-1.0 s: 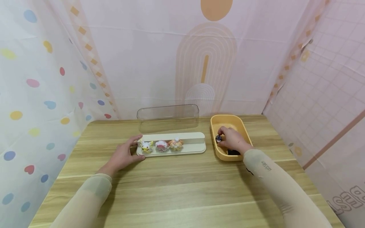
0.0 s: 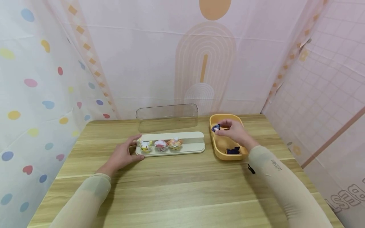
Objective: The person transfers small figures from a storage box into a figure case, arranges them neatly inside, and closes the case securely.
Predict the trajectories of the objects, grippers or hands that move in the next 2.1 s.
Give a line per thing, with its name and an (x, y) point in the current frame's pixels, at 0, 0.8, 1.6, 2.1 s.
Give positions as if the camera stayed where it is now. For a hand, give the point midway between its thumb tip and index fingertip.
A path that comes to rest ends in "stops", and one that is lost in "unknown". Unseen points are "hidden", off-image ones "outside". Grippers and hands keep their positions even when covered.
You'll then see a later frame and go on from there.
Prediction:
small dark blue penguin figure: (216, 128) (191, 143) (187, 146) (186, 146)
right hand: (208, 129) (183, 143) (179, 146) (179, 144)

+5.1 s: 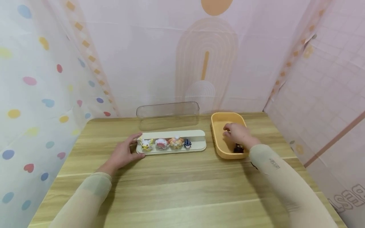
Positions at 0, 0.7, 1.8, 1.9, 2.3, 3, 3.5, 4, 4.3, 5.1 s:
purple and yellow figure: (238, 149) (228, 138) (220, 131) (219, 131) (219, 131) (221, 128) (224, 121) (203, 134) (198, 139) (197, 139)
right hand: (215, 132) (221, 132) (211, 129) (210, 130) (208, 130) (209, 127) (214, 119) (193, 133) (188, 139) (187, 139)

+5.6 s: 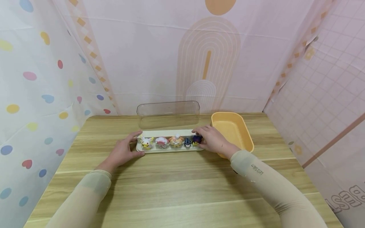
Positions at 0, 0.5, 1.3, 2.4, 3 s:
left hand: (136, 142) (136, 142) (136, 142) (136, 142) (131, 137)
right hand: (187, 138) (186, 139) (187, 138) (193, 133) (203, 109)

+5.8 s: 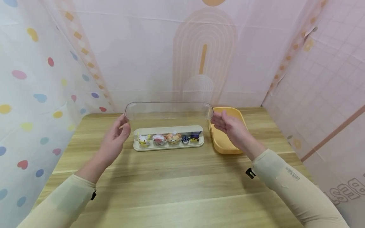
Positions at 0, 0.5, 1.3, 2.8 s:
clear plastic case lid: (169, 118) (167, 122) (167, 126) (168, 132)
left hand: (122, 118) (119, 122) (120, 126) (125, 130)

